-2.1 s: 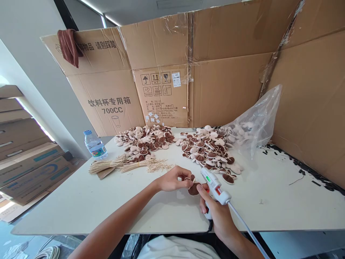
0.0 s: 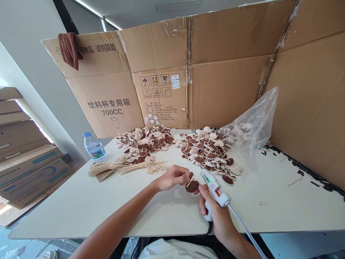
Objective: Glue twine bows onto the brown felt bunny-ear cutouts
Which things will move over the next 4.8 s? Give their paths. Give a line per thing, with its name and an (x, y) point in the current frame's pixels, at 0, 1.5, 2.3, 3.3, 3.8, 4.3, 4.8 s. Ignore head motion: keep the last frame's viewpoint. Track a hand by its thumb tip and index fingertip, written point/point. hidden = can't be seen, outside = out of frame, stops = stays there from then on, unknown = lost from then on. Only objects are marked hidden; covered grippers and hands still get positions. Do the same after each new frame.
brown felt bunny cutout with twine bow: (192, 185) (190, 137) hidden hidden hidden hidden hidden
brown felt bunny cutout: hidden hidden hidden (178, 156) (189, 165) (192, 168) (192, 171)
left hand: (191, 179)/(185, 184) (194, 135)/(190, 143) (168, 136)/(166, 138) (181, 157)/(178, 156) (191, 170)/(188, 168) (192, 171)/(192, 173) (193, 173)/(192, 176)
right hand: (201, 185)/(199, 193) (201, 185)/(199, 194) (201, 185)/(198, 194) (202, 182)/(190, 191) (196, 189)/(193, 198) (199, 189)/(194, 204) (200, 189)/(198, 208)

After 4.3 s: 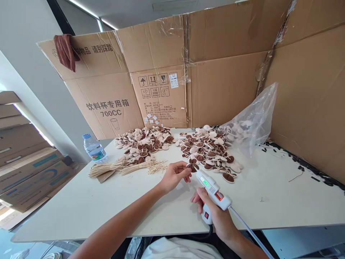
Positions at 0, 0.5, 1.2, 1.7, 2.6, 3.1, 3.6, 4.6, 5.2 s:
right hand: (199, 187)/(195, 203) (201, 187)/(199, 207) (201, 188)/(204, 211) (200, 188)/(205, 213) stops

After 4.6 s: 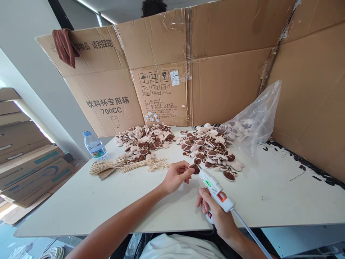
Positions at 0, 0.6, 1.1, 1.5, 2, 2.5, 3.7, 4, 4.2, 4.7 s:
white hot glue gun: (216, 191) (216, 191) (215, 190) (216, 191) (213, 190) (207, 189) (216, 189) stops
brown felt bunny cutout: (195, 168) (195, 168) (194, 167) (193, 166) (190, 161) (186, 159) (193, 167) stops
left hand: (195, 169)/(193, 174) (195, 169)/(193, 174) (194, 168)/(192, 172) (193, 167)/(191, 171) (189, 162)/(187, 168) (186, 159)/(184, 166) (194, 168)/(191, 173) stops
right hand: (200, 187)/(206, 210) (200, 189)/(207, 211) (201, 186)/(203, 207) (201, 186)/(201, 205) (200, 187)/(200, 205) (194, 195)/(199, 203) (200, 186)/(203, 205) (199, 186)/(203, 207) stops

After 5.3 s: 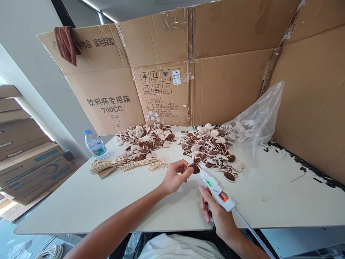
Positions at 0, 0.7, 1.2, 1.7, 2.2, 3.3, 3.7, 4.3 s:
brown felt bunny cutout: (195, 168) (194, 168) (194, 168) (194, 168) (195, 168) (197, 172) (201, 180) (199, 181)
left hand: (195, 169)/(192, 174) (194, 169)/(191, 173) (195, 168)/(191, 173) (194, 169)/(191, 173) (194, 168)/(192, 173) (194, 171)/(192, 175) (200, 179)/(195, 182) (199, 183)/(190, 183)
right hand: (200, 186)/(205, 207) (200, 186)/(205, 207) (200, 186)/(206, 208) (200, 186)/(205, 208) (200, 187)/(206, 208) (206, 183)/(203, 195) (208, 181)/(204, 191) (206, 181)/(202, 187)

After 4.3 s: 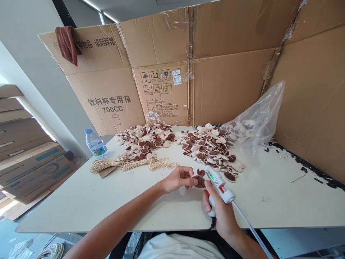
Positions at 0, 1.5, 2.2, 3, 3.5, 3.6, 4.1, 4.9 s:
brown felt bunny cutout: (199, 181) (195, 189) stops
twine bow: hidden (171, 164) (195, 185) stops
left hand: (199, 182)/(191, 183) (175, 164)/(177, 166) (192, 187)/(191, 184) (195, 186)/(194, 184) (192, 183)/(194, 183) (193, 183)/(195, 183) (195, 182)/(197, 182) (196, 181)/(197, 182)
right hand: (207, 181)/(203, 187) (202, 185)/(202, 193) stops

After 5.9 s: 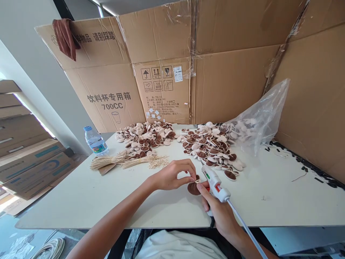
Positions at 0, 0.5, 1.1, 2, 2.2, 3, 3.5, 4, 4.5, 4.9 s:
brown felt bunny cutout: (194, 187) (194, 187) (194, 186) (195, 181) stops
twine bow: (197, 181) (196, 181) (196, 181) (196, 176) (197, 176) (195, 177) (194, 176) stops
left hand: (196, 181)/(198, 182) (196, 181)/(197, 182) (198, 183)/(195, 185) (197, 177)/(198, 172) (196, 178)/(197, 174) (195, 178)/(193, 179) (195, 172)/(192, 176) (193, 175)/(192, 185) (191, 182)/(190, 179) (192, 180)/(191, 182)
right hand: (200, 183)/(199, 192) (200, 182)/(200, 190) (199, 183)/(199, 190) (200, 184)/(202, 187) stops

